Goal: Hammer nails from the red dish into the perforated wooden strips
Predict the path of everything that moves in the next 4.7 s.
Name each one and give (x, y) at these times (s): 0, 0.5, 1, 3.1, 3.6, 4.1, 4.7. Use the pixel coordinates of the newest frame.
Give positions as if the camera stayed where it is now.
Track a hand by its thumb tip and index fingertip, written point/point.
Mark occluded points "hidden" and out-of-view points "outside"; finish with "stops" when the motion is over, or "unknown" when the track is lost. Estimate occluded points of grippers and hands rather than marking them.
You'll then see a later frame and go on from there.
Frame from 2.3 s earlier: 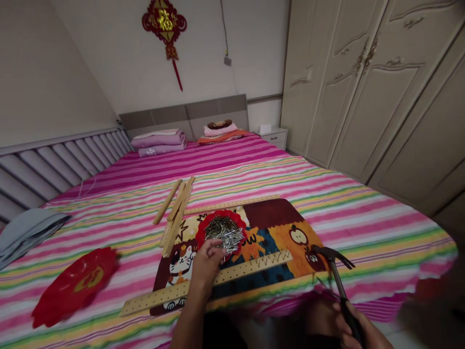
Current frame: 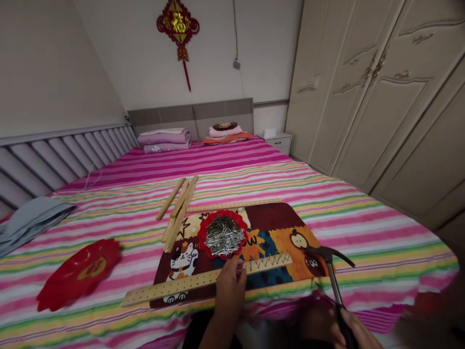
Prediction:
small metal nail: hidden hidden hidden hidden hidden (222, 242) (242, 260)
left hand: (240, 266)/(244, 264) (225, 247)/(226, 250) (234, 250)/(231, 249) (228, 258)/(231, 255) (217, 247)/(220, 250) (223, 246)/(224, 243) (242, 265)/(243, 263)

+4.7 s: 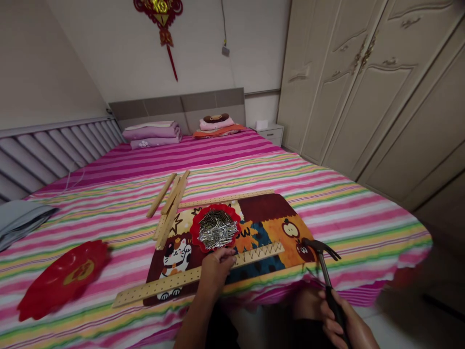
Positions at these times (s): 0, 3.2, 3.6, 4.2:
claw hammer with black handle: (326, 277) hidden (318, 268) (319, 270)
small metal nail: hidden hidden (215, 245) (230, 252)
left hand: (235, 258)/(236, 255) (207, 240)/(211, 238) (216, 247)/(217, 247) (230, 254)/(232, 259)

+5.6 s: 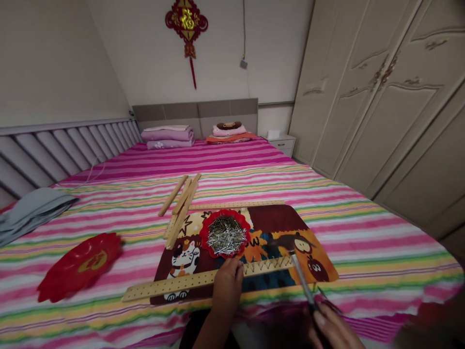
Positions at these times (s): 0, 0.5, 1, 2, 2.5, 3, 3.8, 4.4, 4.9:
small metal nail: hidden hidden (224, 245) (234, 263) (235, 266) hidden hidden hidden hidden
left hand: (239, 267)/(244, 271) (222, 251)/(225, 253) (225, 247)/(226, 248) (235, 265)/(235, 269) (233, 270)/(236, 273) (229, 264)/(232, 261) (217, 244)/(220, 247) (234, 270)/(233, 270) (235, 271)/(236, 272)

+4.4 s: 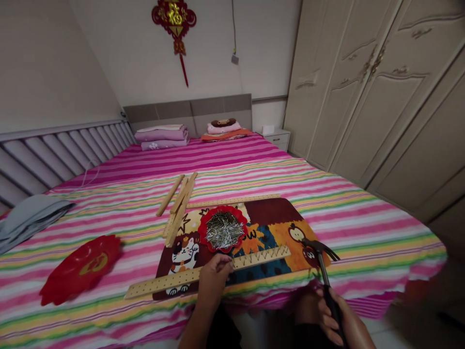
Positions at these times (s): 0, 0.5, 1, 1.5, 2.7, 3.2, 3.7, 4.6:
small metal nail: (231, 260) (233, 261) (231, 259) (214, 263) (231, 262) stops
left hand: (232, 262)/(232, 262) (234, 262)/(234, 263) (233, 259)/(231, 260) (214, 266)/(214, 269) (233, 265)/(232, 266) (235, 263)/(236, 266) stops

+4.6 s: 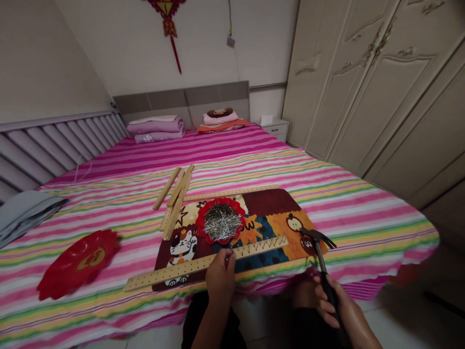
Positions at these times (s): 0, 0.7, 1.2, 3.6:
claw hammer with black handle: (323, 268) (324, 265) (297, 269) (342, 265)
left hand: (232, 255)/(234, 255) (232, 258)/(237, 258) (232, 259)/(236, 259) (223, 223)/(224, 223)
right hand: (324, 271)/(317, 277) (324, 275)/(318, 280) (305, 287)/(299, 291) (340, 270)/(334, 282)

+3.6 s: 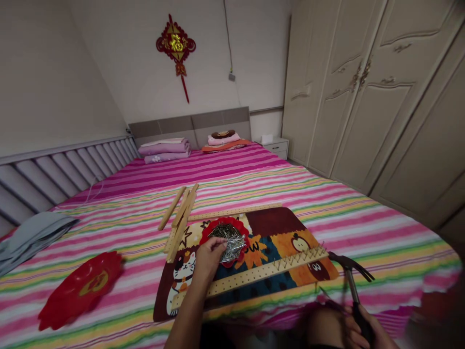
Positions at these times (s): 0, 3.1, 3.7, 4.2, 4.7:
claw hammer with black handle: (354, 293) (369, 306) stops
small metal nail: hidden (226, 245) (244, 253) (261, 262) (267, 266)
left hand: (227, 244)/(228, 244) (227, 246)/(227, 250) (257, 268)/(258, 269) (262, 264)/(264, 265) (268, 267)/(271, 269)
right hand: (352, 299)/(348, 313) (363, 314)/(364, 338) (366, 316)/(359, 323) stops

